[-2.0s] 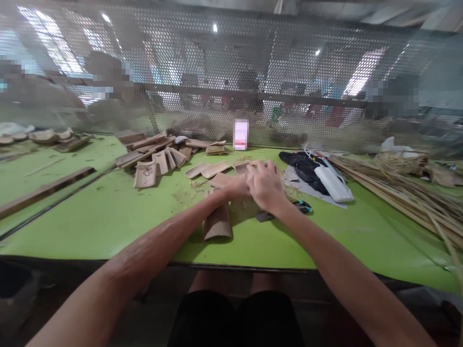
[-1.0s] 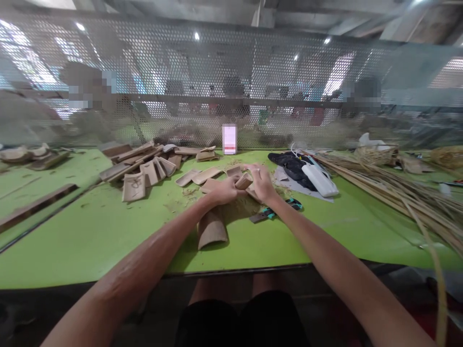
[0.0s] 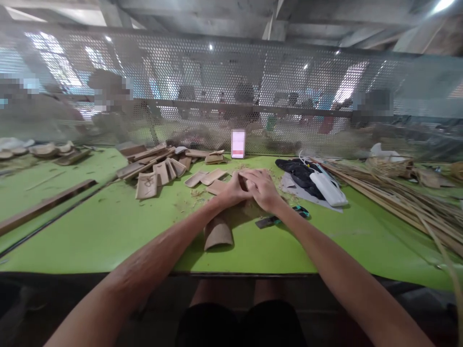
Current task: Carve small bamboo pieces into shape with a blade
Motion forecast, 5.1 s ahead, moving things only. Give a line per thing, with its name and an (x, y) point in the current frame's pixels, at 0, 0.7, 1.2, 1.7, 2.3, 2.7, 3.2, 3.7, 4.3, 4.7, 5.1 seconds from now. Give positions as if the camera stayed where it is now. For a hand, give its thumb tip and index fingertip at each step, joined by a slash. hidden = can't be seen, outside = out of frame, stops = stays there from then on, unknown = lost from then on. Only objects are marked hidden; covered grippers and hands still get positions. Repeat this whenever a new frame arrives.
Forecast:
small curved bamboo piece: (245, 189) (244, 189) (241, 197) (243, 195) (245, 201) (246, 195) (245, 199) (247, 197) (247, 197) (249, 195) (251, 192)
left hand: (258, 194)/(249, 177) (254, 195)/(246, 179) (254, 196)/(247, 181) (252, 199)/(248, 182) stops
right hand: (246, 181)/(237, 174) (253, 177)/(242, 178) (244, 184)/(234, 185) (248, 181)/(240, 188) (248, 177)/(233, 176) (249, 177)/(232, 174) (248, 177)/(234, 168) (252, 174)/(236, 169) (253, 173)/(237, 171) (250, 176)/(234, 174) (253, 175)/(238, 174)

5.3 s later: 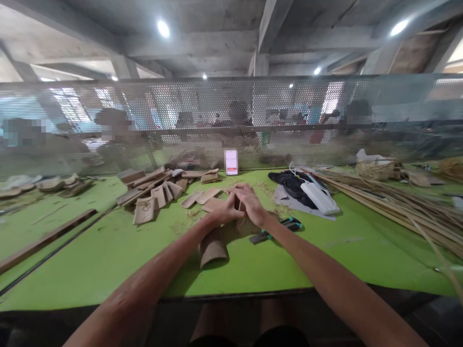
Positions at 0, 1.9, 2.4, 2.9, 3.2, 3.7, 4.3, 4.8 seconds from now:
small curved bamboo piece: (239, 207) (235, 209) (239, 206) (240, 206) (240, 206) (236, 209) (234, 218) (235, 206)
small thin silver blade: hidden hidden (244, 188) (240, 186) hidden hidden hidden (244, 199)
right hand: (239, 191)/(226, 192) (233, 191)/(221, 189) (238, 189)/(231, 178) (238, 188)/(228, 181) (236, 188)/(226, 182) (233, 193)/(224, 185) (231, 197)/(218, 195) (235, 193)/(223, 196)

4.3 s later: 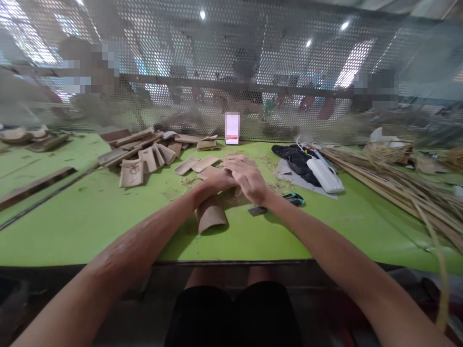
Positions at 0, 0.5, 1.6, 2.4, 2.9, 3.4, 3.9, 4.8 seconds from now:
small curved bamboo piece: (237, 188) (239, 176) (239, 173) (240, 172) (239, 174) (237, 177) (236, 180) (236, 182)
right hand: (237, 165)/(221, 162) (241, 161)/(227, 164) (238, 165)/(231, 165) (244, 159)/(234, 159) (244, 161)/(235, 163) (241, 163)/(232, 162) (238, 165)/(232, 164) (239, 168)/(234, 170)

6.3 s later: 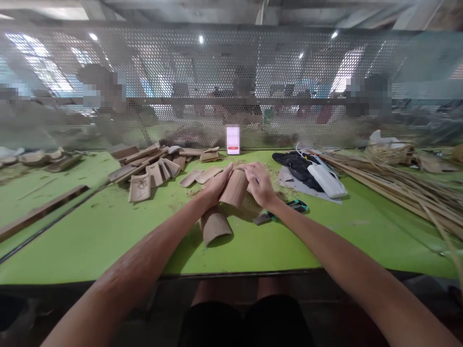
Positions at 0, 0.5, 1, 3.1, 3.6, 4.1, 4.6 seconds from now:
small curved bamboo piece: (234, 188) (230, 190) (244, 193) (235, 177) (241, 175) stops
right hand: (247, 170)/(237, 169) (235, 185)/(221, 169) (245, 175)/(233, 168) (243, 173)/(239, 169) (241, 178)/(240, 173) (249, 176)/(251, 175) (247, 174)/(247, 171)

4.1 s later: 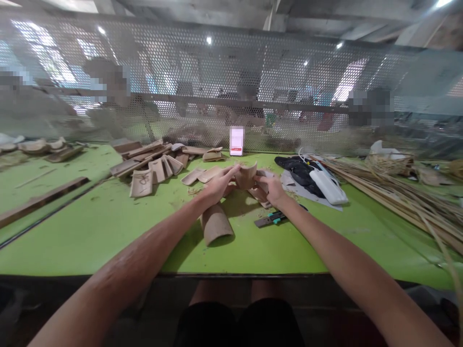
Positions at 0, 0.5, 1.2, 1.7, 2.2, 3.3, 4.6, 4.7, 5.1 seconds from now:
small curved bamboo piece: (246, 177) (244, 179) (247, 186) (243, 183) (242, 186) (238, 199) (240, 204) (241, 204) (241, 197)
small thin silver blade: (264, 174) (262, 174) (262, 174) (256, 177) (252, 181) hidden hidden hidden hidden
left hand: (241, 164)/(244, 172) (240, 164)/(243, 170) (248, 179)/(245, 176) (251, 193)/(250, 170) (252, 194)/(254, 181) (246, 195)/(245, 192) (247, 197)/(248, 189) (247, 197)/(248, 189) (248, 199)/(247, 194)
right hand: (253, 177)/(255, 176) (250, 176)/(250, 173) (255, 169)/(252, 168) (251, 173)/(243, 163) (243, 181)/(233, 167) (237, 183)/(223, 181) (240, 179)/(226, 180) (241, 178)/(226, 181) (244, 174)/(229, 176)

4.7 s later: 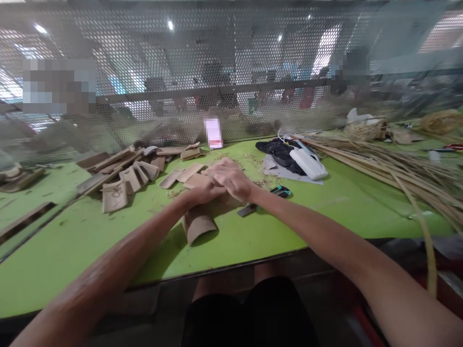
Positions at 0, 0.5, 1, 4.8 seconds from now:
small curved bamboo piece: (223, 196) (222, 189) (225, 179) hidden
right hand: (216, 170)/(203, 175) (219, 165)/(206, 169) (221, 166)/(208, 173) (205, 187)/(193, 181)

